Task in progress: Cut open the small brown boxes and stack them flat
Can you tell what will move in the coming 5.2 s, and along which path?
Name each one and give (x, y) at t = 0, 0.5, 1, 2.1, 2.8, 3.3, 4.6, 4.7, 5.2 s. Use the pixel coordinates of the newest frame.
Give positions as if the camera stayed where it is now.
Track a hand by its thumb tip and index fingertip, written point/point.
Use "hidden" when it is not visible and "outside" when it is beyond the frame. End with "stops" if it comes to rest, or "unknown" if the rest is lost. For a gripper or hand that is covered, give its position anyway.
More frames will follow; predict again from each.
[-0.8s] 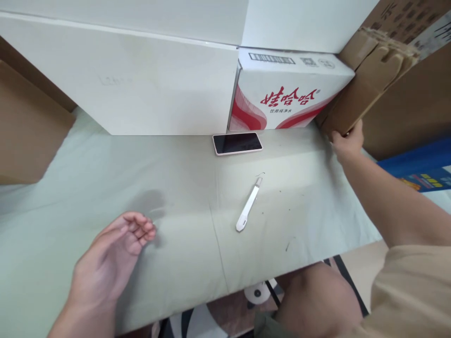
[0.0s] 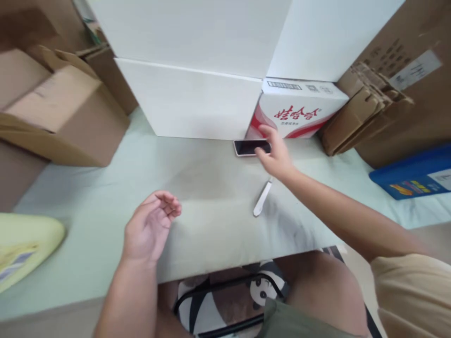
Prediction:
small brown cardboard box: (63, 113) (63, 113) (144, 169) (223, 203) (240, 210) (243, 211) (189, 159) (186, 156) (209, 159)
white utility knife: (263, 197) (263, 197) (263, 197) (263, 197) (263, 197) (263, 197) (264, 182) (258, 176) (278, 173)
left hand: (163, 198)/(168, 199) (110, 210)/(121, 213) (49, 228)/(44, 219) (190, 195)/(180, 171) (191, 192)/(204, 186) (191, 192)/(204, 186) unknown
right hand: (258, 150)/(256, 127) (49, 167)/(27, 149) (189, 185)/(187, 203) (286, 219)/(276, 198) (247, 158)/(246, 141) (249, 164)/(243, 145) (259, 199)/(259, 196) (260, 194)/(255, 190) (272, 208)/(268, 190)

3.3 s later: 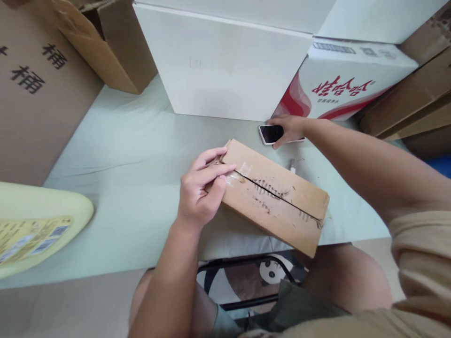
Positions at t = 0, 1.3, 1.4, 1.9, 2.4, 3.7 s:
small brown cardboard box: (271, 197) (209, 139) (205, 136) (236, 139) (261, 187) (265, 213)
white utility knife: (292, 168) (292, 168) (287, 161) (333, 156) (320, 167) (293, 208)
smartphone in a white case: (280, 133) (303, 135) stops
right hand: (272, 148)/(264, 126) (285, 186)/(284, 183) (289, 180)/(282, 176) (326, 197)/(325, 175) (324, 210)/(322, 209) (307, 229)/(288, 209)

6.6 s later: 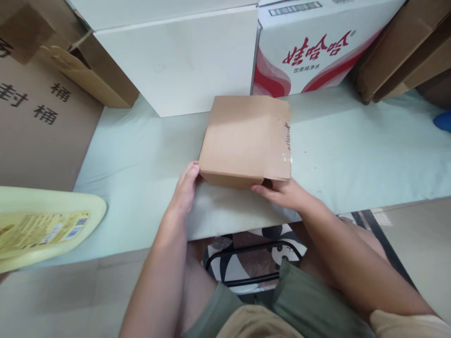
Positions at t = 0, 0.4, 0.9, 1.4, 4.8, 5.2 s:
small brown cardboard box: (247, 141) (235, 136) (239, 154) (222, 177) (399, 5) (399, 5)
left hand: (193, 164)/(202, 166) (176, 166)/(181, 159) (186, 165)/(182, 160) (167, 157)/(174, 161) (122, 166)/(127, 168) (94, 177)/(101, 180)
right hand: (251, 187)/(250, 183) (257, 170)/(270, 153) (294, 147)/(282, 145) (284, 151)/(279, 160) outside (199, 87)/(188, 82)

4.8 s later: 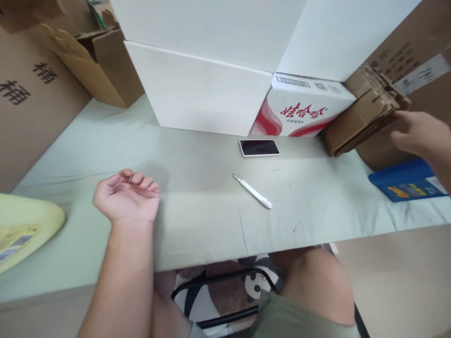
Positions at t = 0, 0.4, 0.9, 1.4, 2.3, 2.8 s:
small brown cardboard box with torn flaps: (106, 68) (106, 68) (105, 65) (104, 73) (225, 206) (231, 215)
left hand: (120, 174)/(124, 177) (81, 183)/(87, 188) (92, 181)/(102, 185) (87, 176)/(96, 183) unknown
right hand: (387, 134)/(385, 114) (221, 118)/(211, 110) (91, 92)/(75, 73) (88, 87)/(87, 83) (274, 234)/(267, 215) (276, 230)/(272, 220)

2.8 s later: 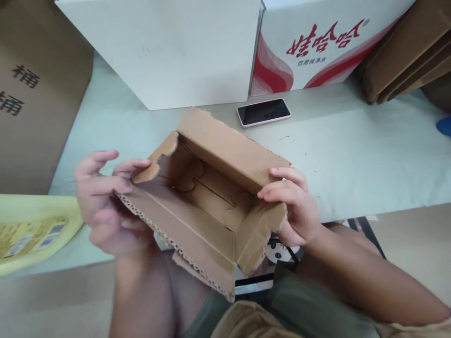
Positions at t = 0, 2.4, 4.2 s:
small brown cardboard box with torn flaps: (208, 202) (221, 220) (224, 225)
white utility knife: (256, 171) (256, 171) (267, 240)
right hand: (269, 215)/(263, 203) (260, 244)/(235, 203) (300, 246)/(284, 248)

